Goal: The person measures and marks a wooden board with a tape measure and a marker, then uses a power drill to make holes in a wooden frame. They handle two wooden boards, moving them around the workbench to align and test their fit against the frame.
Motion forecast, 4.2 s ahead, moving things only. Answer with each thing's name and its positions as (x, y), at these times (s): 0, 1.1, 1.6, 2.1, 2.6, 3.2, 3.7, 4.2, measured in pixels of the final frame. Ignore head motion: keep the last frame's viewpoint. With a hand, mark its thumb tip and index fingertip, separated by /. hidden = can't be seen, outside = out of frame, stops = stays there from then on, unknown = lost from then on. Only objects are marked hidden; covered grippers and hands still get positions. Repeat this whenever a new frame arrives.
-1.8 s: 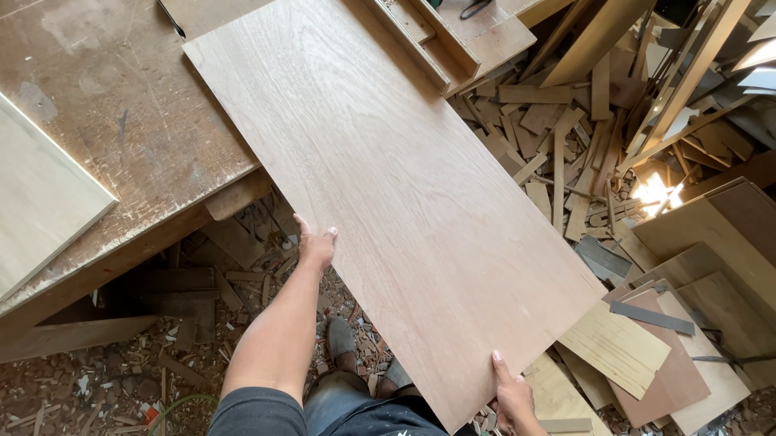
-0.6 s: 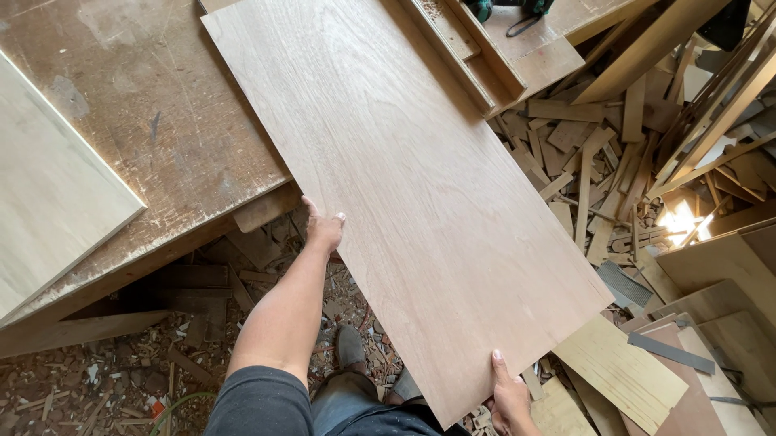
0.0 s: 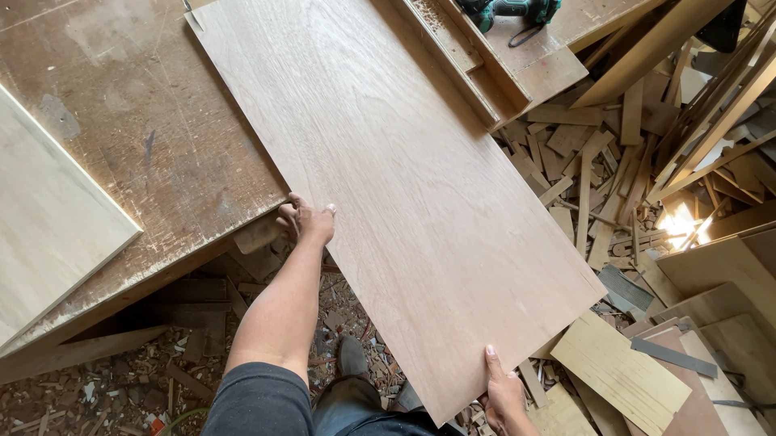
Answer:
large pinkish plywood board: (394, 184) (366, 158) (356, 145) (348, 118) (351, 109) (352, 96) (345, 78) (341, 61)
left hand: (334, 211)/(288, 194) (307, 185)/(261, 172) (296, 174)/(249, 160) (312, 198)/(273, 182) (344, 205)/(292, 196) (341, 188)/(292, 181) (332, 169)/(284, 163) (327, 151)/(280, 145)
right hand: (491, 345)/(485, 379) (465, 313)/(465, 347) (456, 300)/(450, 327) (436, 255)/(427, 273) (422, 242)/(420, 271) (418, 223)/(415, 253) (407, 202)/(407, 232) (402, 186)/(404, 215)

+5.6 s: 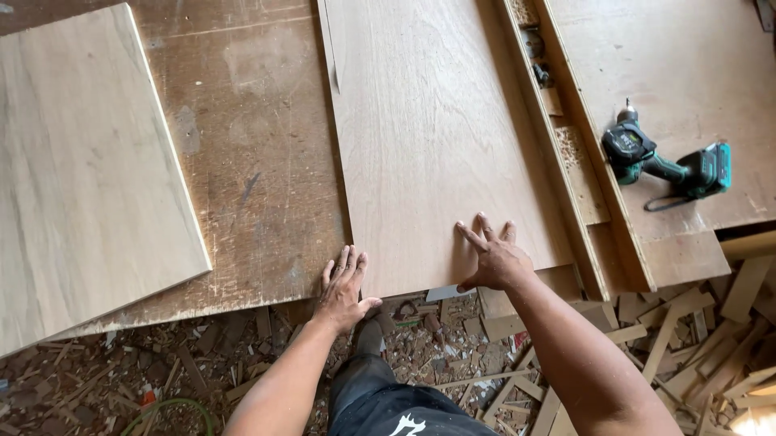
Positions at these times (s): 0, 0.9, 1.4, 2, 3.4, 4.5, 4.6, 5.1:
large pinkish plywood board: (436, 131) (423, 101) (414, 91) (414, 55) (420, 28) (421, 16) stops
left hand: (380, 300)/(361, 252) (428, 233)/(418, 192) (423, 215)/(417, 182) (422, 173)/(418, 141) (414, 102)/(423, 78) (427, 74)/(424, 60) (427, 74)/(424, 59) (428, 73)/(426, 68)
right hand: (459, 296)/(459, 223) (460, 225)/(456, 162) (461, 207)/(460, 152) (458, 166)/(461, 114) (461, 99)/(463, 59) (463, 79)/(461, 38) stops

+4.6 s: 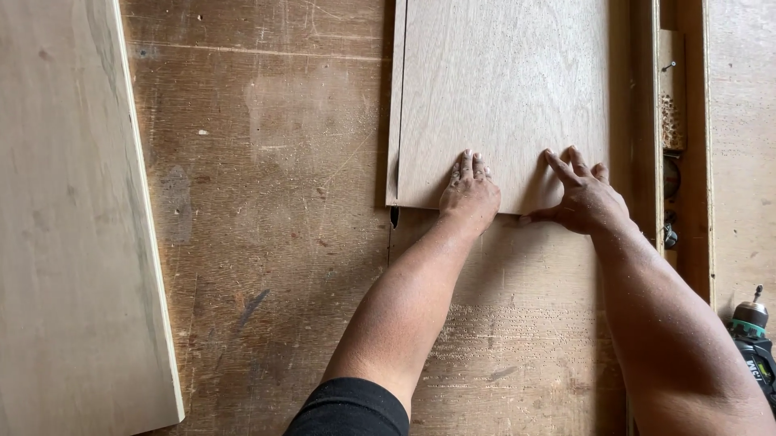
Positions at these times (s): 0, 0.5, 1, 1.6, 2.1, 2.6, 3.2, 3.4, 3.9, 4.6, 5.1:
large pinkish plywood board: (504, 97) (502, 86) (508, 69) (514, 66) (516, 55) (529, 34) outside outside (762, 193) (665, 408) outside
long thin wood strip: (395, 99) (394, 90) (396, 73) (399, 76) (332, 42) outside stops
left hand: (477, 194)/(482, 163) (480, 195)/(479, 176) (487, 171)/(489, 161) (393, 102)/(374, 95) (316, 93)/(296, 72) (440, 88)/(397, 50) (444, 23)/(406, 18) outside (745, 434)/(688, 333) outside/(336, 420) outside/(291, 423)
right hand: (523, 229)/(546, 152) (520, 220)/(542, 147) (514, 211)/(540, 136) (516, 206)/(542, 125) (517, 200)/(548, 116) (518, 192)/(547, 112) (541, 174)/(574, 102) (586, 152)/(607, 97) (526, 337)/(536, 317) outside outside

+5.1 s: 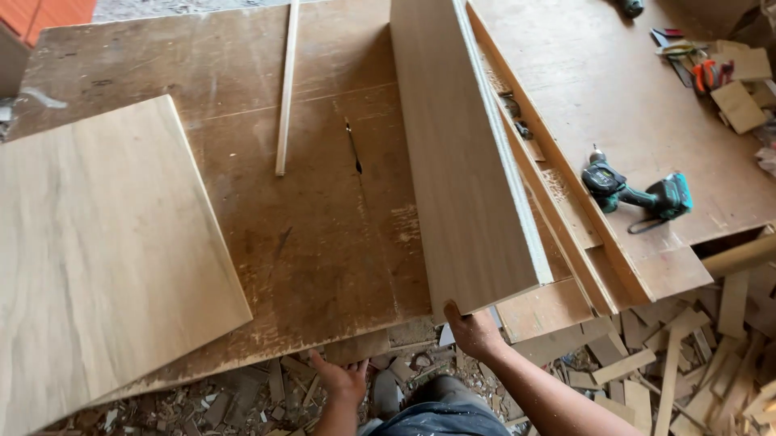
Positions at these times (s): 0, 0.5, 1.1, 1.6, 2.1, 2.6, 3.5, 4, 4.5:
large pinkish plywood board: (463, 145) (416, 144) (434, 154) (412, 167) (371, 149) (365, 139) (346, 89) (376, 104) (368, 119)
long thin wood strip: (289, 73) (289, 73) (289, 73) (271, 27) outside outside (636, 264) (618, 339) (529, 305)
left hand: (310, 353)/(334, 351) (300, 351)/(322, 357) (271, 192)/(263, 193) (274, 166)/(261, 156) (253, 109)/(249, 106) (261, 132)/(279, 105) (393, 165)/(408, 148) (432, 160)/(438, 168) (433, 158)/(441, 167)
right hand: (448, 304)/(450, 303) (398, 310)/(403, 312) (405, 301)/(409, 305) (383, 289)/(391, 290) (362, 289)/(375, 285) (340, 285)/(353, 272) (507, 317)/(527, 312) (533, 346)/(581, 391) (363, 276)/(391, 274)

